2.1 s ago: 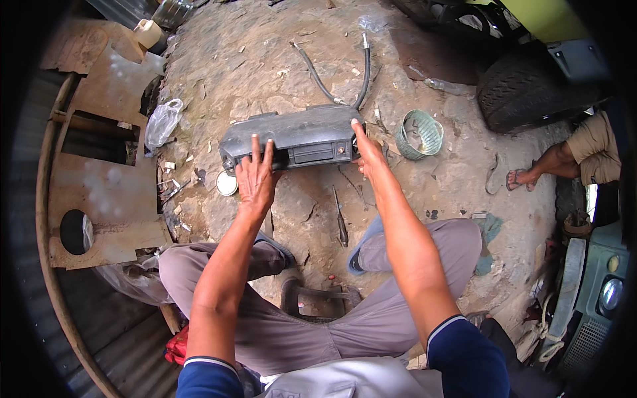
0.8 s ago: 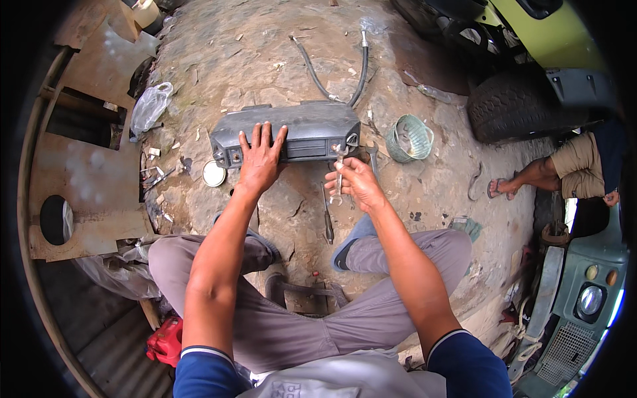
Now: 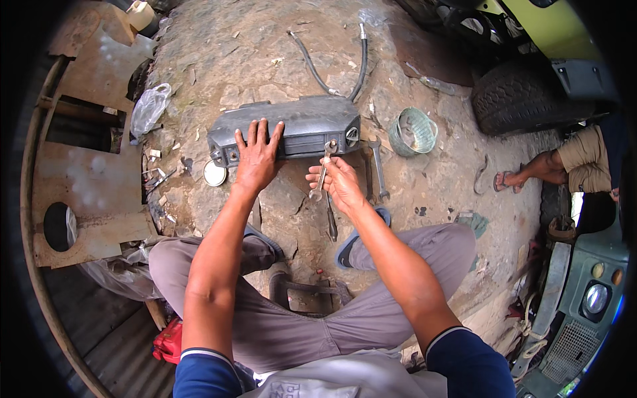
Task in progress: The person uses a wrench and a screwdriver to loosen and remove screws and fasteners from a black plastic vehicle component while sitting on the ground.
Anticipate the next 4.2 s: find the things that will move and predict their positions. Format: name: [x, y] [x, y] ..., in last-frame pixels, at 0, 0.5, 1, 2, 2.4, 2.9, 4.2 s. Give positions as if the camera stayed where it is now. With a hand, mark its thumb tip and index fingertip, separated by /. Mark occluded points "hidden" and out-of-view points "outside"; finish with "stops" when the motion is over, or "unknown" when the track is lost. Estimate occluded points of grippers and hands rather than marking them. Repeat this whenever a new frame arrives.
small silver open-end wrench: [322, 172] [314, 168] [327, 167] [357, 143] [326, 170] [354, 141] [331, 169]
right hand: [326, 159]/[322, 162] [324, 153]/[314, 158] [327, 155]/[320, 163] [349, 146]/[353, 151] [326, 157]/[320, 163] [343, 143]/[353, 142] [331, 158]/[324, 163]

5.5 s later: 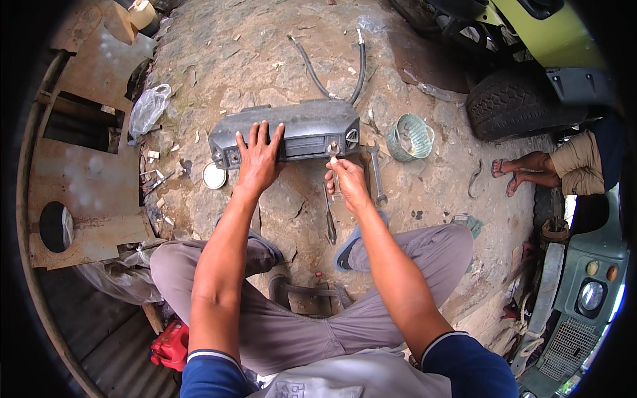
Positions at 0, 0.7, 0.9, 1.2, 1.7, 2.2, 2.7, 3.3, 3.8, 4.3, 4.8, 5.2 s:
small silver open-end wrench: [333, 172] [354, 164] [348, 171] [361, 152] [360, 156] [338, 170] [347, 168] [353, 152] [341, 154] stops
right hand: [333, 160]/[327, 168] [344, 156]/[348, 166] [341, 160]/[339, 170] [352, 151]/[357, 153] [350, 154]/[355, 161] [337, 161]/[332, 170] [342, 158]/[339, 167] [341, 154]/[346, 140] [338, 149]/[344, 147] stops

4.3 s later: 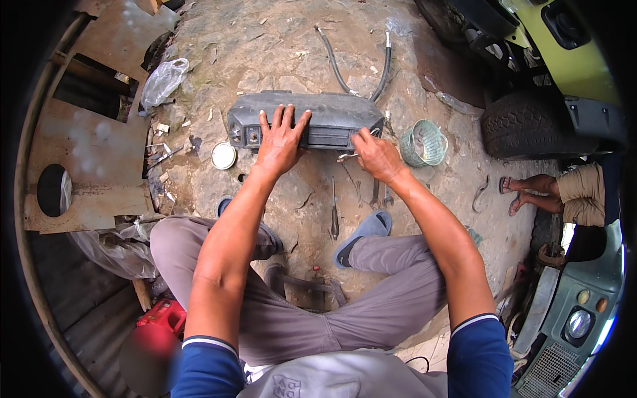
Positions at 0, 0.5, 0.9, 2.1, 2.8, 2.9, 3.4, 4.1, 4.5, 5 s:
black plastic vehicle AC unit with hoses: [304, 119] [305, 119] hidden hidden [302, 119] [301, 118] [290, 117] [302, 116] [303, 119] [309, 123]
small silver open-end wrench: [358, 154] [357, 152] [357, 151] [359, 150] hidden hidden hidden [312, 194] [348, 163] [353, 165]
right hand: [356, 149]/[359, 144] [355, 143]/[361, 142] [356, 145]/[362, 142] [359, 146]/[362, 139] [313, 214]/[315, 200] [281, 201]/[283, 188] [228, 170]/[231, 161] [306, 197]/[310, 198] [342, 141]/[354, 150] [345, 145]/[359, 152]

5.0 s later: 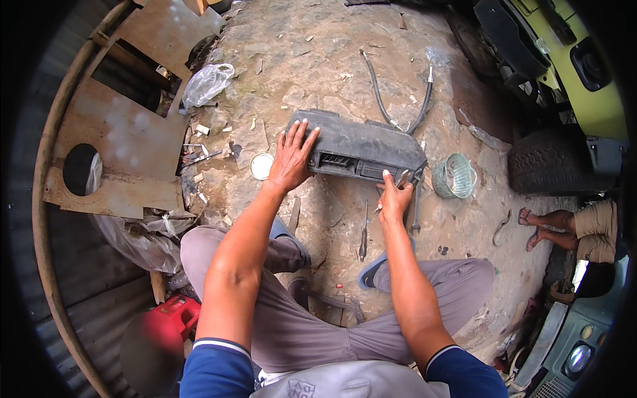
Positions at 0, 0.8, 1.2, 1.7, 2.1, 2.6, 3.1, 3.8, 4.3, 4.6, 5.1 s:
small silver open-end wrench: [391, 191] [374, 189] [331, 185] [329, 182] [332, 179] [330, 178] [333, 179] [327, 181] [336, 176] [344, 172] [342, 175]
left hand: [311, 164]/[318, 129] [326, 173]/[327, 130] [326, 160]/[329, 127] [325, 161]/[329, 126] [325, 165]/[327, 126] [325, 166]/[328, 126] [326, 166]/[328, 124] [323, 163]/[328, 126] [325, 166]/[329, 123] stops
right hand: [386, 171]/[398, 179] [373, 177]/[372, 181] [330, 172]/[327, 175] [328, 168]/[326, 174] [329, 166]/[330, 172] [328, 167]/[329, 175] [330, 165]/[332, 175] [327, 167]/[323, 174] [331, 165]/[328, 174] [339, 164]/[340, 174] [340, 140]/[338, 134]

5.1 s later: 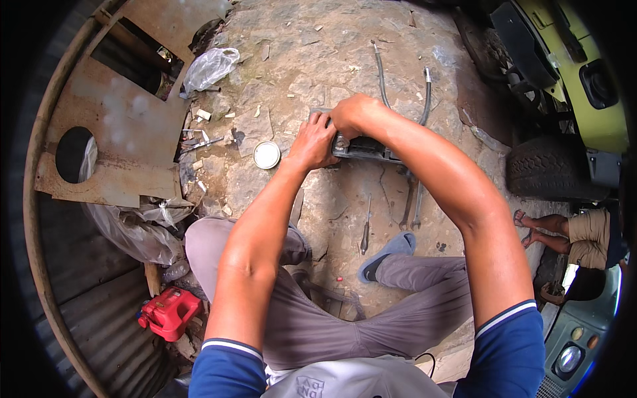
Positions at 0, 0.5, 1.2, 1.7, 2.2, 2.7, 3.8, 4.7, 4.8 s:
small silver open-end wrench: [353, 168] [350, 171] [359, 143] [346, 175] [336, 174] [364, 153] [343, 172] stops
right hand: [354, 133]/[351, 127] [345, 160]/[341, 168] [355, 143]/[367, 147] [346, 166]/[339, 172] [335, 160]/[328, 166] [354, 149]/[361, 157] [339, 157]/[336, 166] stops

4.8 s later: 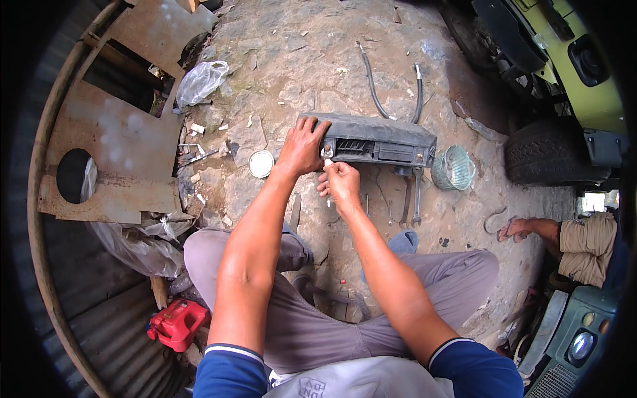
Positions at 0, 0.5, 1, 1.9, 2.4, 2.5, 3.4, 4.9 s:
small silver open-end wrench: [328, 176] [348, 147] [333, 174] [354, 166] [323, 176] [327, 176] [336, 150] [336, 153]
right hand: [326, 163]/[322, 171] [336, 148]/[350, 155] [329, 159]/[327, 170] [343, 155]/[348, 166] [323, 157]/[319, 166] [323, 157]/[322, 168] [331, 153]/[332, 143] [332, 151]/[338, 145]

